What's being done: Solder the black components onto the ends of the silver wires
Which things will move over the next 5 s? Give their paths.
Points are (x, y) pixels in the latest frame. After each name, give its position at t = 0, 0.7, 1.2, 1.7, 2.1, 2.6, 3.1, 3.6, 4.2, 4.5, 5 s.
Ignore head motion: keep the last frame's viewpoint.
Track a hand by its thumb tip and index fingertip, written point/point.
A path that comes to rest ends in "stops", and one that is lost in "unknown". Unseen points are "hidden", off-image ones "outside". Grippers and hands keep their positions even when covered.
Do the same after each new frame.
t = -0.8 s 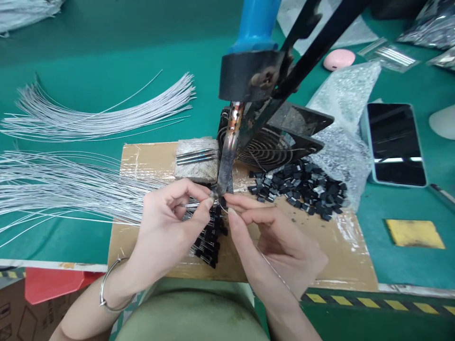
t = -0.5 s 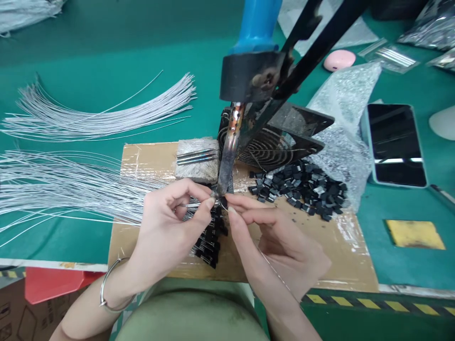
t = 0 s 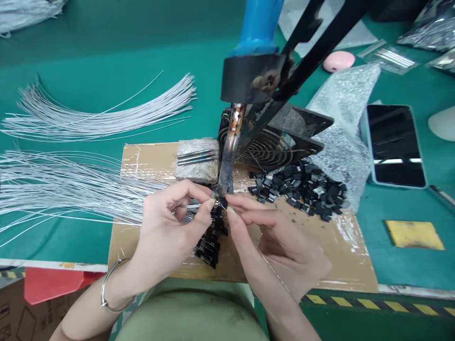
thin solder wire: (264, 259) (265, 259) (265, 260) (264, 260) (264, 261) (373, 230) (345, 224) (344, 231) (358, 255) (361, 258) (285, 266)
few silver wires: (191, 206) (190, 207) (191, 207) (191, 208) (191, 209) (171, 196) hidden hidden hidden hidden hidden
small black component: (223, 203) (223, 203) (224, 203) (222, 203) (222, 205) (207, 191) hidden hidden hidden hidden hidden
few silver wires: hidden hidden hidden hidden hidden hidden hidden (124, 94) (160, 123) (153, 121) (111, 209)
left hand: (212, 203)/(213, 210) (212, 204)/(213, 212) (213, 204)/(213, 212) (212, 205)/(213, 213) (211, 206)/(212, 214) (185, 203)/(193, 204) (142, 127)/(145, 115) (119, 103)/(124, 102) (156, 134)/(160, 135) (146, 126)/(157, 124) (160, 218)/(149, 229)
right hand: (229, 218)/(233, 226) (230, 218)/(232, 223) (228, 218)/(232, 223) (228, 217)/(230, 219) (227, 219)/(230, 226) (428, 235)/(356, 203) (386, 221)/(324, 209) (365, 217)/(316, 215) (349, 214)/(309, 219) (350, 215)/(310, 220) (311, 237)/(280, 242)

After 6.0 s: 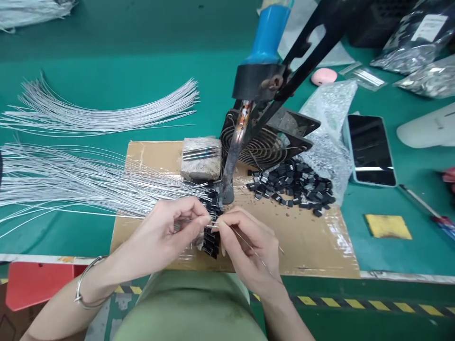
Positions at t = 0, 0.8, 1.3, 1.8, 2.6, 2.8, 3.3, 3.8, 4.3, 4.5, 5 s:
thin solder wire: (252, 248) (255, 249) (262, 243) (260, 242) (260, 234) (260, 233) (265, 229) (265, 229) (260, 232) stops
few silver wires: (186, 221) (187, 218) (191, 217) (195, 219) (189, 215) (189, 215) (190, 218) (191, 217) (193, 215) stops
left hand: (212, 216)/(205, 234) (214, 215)/(209, 227) (216, 214)/(212, 226) (217, 215)/(214, 227) (213, 211)/(207, 222) (213, 212)/(207, 222) (214, 215)/(209, 227) (213, 213)/(209, 225) (213, 211)/(208, 222) (214, 210)/(209, 221) (211, 209)/(207, 218)
right hand: (220, 225)/(216, 238) (220, 222)/(219, 233) (224, 218)/(219, 218) (233, 217)/(229, 223) (224, 215)/(218, 212) (223, 216)/(219, 213) (225, 216)/(222, 220) (226, 216)/(221, 220) (227, 213)/(222, 215) (228, 211)/(220, 210) (224, 213)/(222, 213)

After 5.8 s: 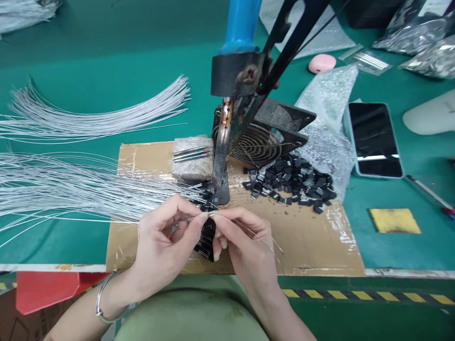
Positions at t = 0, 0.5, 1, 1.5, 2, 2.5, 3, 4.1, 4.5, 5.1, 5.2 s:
thin solder wire: (255, 233) (259, 230) (259, 229) (259, 238) (292, 250) (295, 238) (267, 236) (256, 222) (271, 248) (268, 239) (269, 238)
few silver wires: (183, 219) (186, 219) (186, 217) (185, 216) (184, 213) (187, 215) (191, 217) (192, 207) (192, 203) (190, 196) (190, 195)
small black component: hidden hidden hidden hidden (256, 197) (250, 204) (217, 211) (221, 203) (221, 197) (219, 194) (219, 194)
left hand: (204, 215)/(200, 226) (205, 217)/(203, 227) (205, 214)/(203, 224) (204, 211)/(202, 221) (202, 211)/(204, 216) (203, 211)/(204, 218) (210, 215)/(212, 224) (210, 205)/(210, 211) (211, 201)/(208, 207) (212, 194)/(208, 199) (212, 194)/(208, 199)
right hand: (217, 219)/(214, 220) (219, 216)/(218, 223) (221, 216)/(217, 220) (230, 213)/(219, 212) (256, 197)/(257, 199) (250, 204)/(249, 203) (222, 210)/(220, 212) (260, 211)/(248, 208) (240, 218)/(246, 232) (239, 209)/(245, 227) (240, 207)/(245, 226)

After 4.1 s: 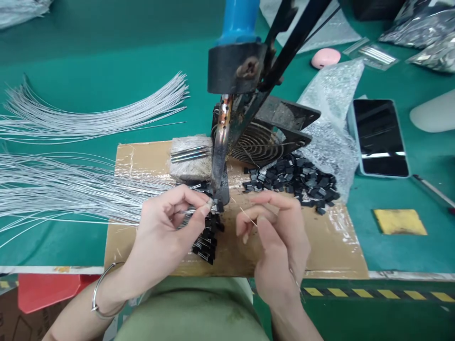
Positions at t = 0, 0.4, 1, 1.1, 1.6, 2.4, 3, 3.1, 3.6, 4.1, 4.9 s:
thin solder wire: (256, 225) (272, 253) (269, 244) (270, 243) (272, 243) (270, 244) (265, 245) (265, 245) stops
few silver wires: (191, 209) (190, 205) (188, 198) stops
small black component: (220, 206) (220, 199) stops
left hand: (209, 207)/(209, 214) (210, 203)/(207, 210) (211, 196)/(207, 201) (211, 195)/(207, 202) (211, 195)/(206, 202) (210, 193)/(204, 201) (209, 193)/(205, 200) (209, 194)/(205, 201) (208, 197)/(204, 204) stops
right hand: (261, 214)/(248, 210) (240, 221)/(246, 236) (239, 211)/(244, 231) (240, 210)/(245, 230) (242, 209)/(248, 231) (238, 210)/(242, 230) (238, 213)/(243, 233) (236, 214)/(241, 232) (235, 215)/(240, 231) stops

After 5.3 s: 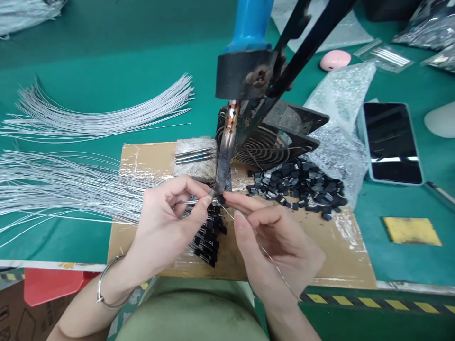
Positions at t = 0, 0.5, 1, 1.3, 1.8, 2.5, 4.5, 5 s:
thin solder wire: (264, 251) (263, 251) (260, 250) (260, 251) (260, 251) (259, 250) (330, 239) (336, 242)
few silver wires: hidden hidden hidden hidden hidden hidden (138, 116) (132, 105)
left hand: (211, 199)/(209, 206) (211, 201)/(208, 207) (211, 201)/(210, 208) (212, 201)/(210, 208) (212, 201)/(210, 208) (211, 202)/(210, 210) (140, 125)/(144, 119) (134, 108)/(136, 113)
right hand: (235, 215)/(240, 233) (235, 217)/(239, 233) (231, 219)/(238, 233) (231, 218)/(238, 232) (231, 219)/(237, 232) (230, 220)/(235, 232) (306, 197)/(308, 210) unknown

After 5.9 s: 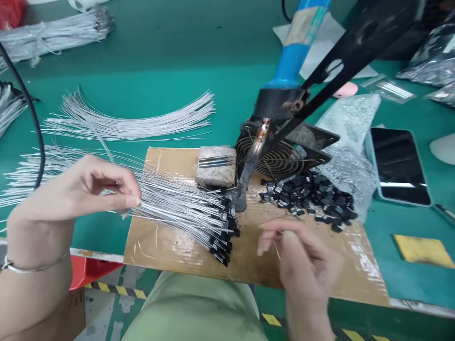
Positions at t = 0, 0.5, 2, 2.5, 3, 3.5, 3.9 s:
thin solder wire: (278, 253) (287, 260) (286, 223) (276, 242) (276, 240) stops
few silver wires: (139, 202) (166, 210) (200, 211) (206, 212) (209, 215) stops
left hand: (141, 201)/(131, 208) (162, 207)/(158, 218) (226, 210)/(218, 222) (228, 212)/(222, 220) (231, 215)/(224, 226) (231, 220)/(223, 233) (229, 215)/(224, 227)
right hand: (278, 230)/(265, 230) (245, 232)/(242, 245) (304, 215)/(262, 214) (239, 217)/(232, 215) (241, 220)/(235, 220) (243, 223)/(237, 227) (246, 220)/(239, 220)

